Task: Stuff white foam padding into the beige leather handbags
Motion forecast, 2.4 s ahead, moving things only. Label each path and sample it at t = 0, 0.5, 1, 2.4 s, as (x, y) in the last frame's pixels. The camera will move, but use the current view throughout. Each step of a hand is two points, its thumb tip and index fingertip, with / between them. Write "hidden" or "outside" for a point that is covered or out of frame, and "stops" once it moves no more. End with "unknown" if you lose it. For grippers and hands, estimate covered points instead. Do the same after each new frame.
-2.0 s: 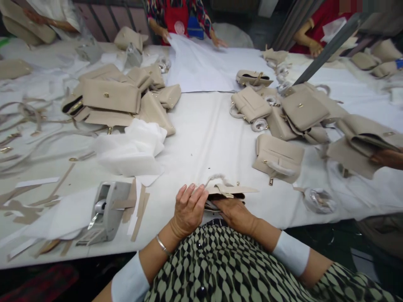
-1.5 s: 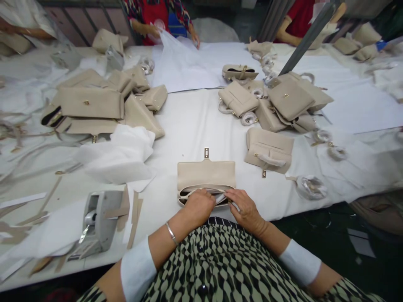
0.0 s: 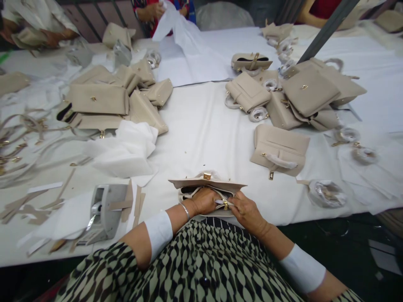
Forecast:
beige leather handbag with gold clasp: (207, 193) (210, 186) (212, 177) (211, 179)
left hand: (219, 202)/(222, 205) (211, 205)/(213, 202) (211, 193)/(210, 194) (219, 194)/(214, 196)

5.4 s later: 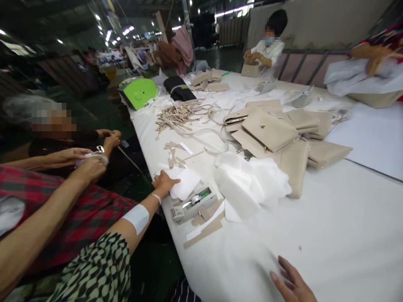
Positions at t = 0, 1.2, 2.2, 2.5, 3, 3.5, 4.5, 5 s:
beige leather handbag with gold clasp: (293, 164) (288, 162) outside outside outside outside outside outside
white foam padding sheet: (183, 182) (251, 214) (247, 213) stops
left hand: (179, 180)/(164, 172) (240, 205)/(246, 192) (286, 258)/(290, 233) outside/(297, 288) outside outside (288, 294)/(300, 291) (290, 295)/(301, 293)

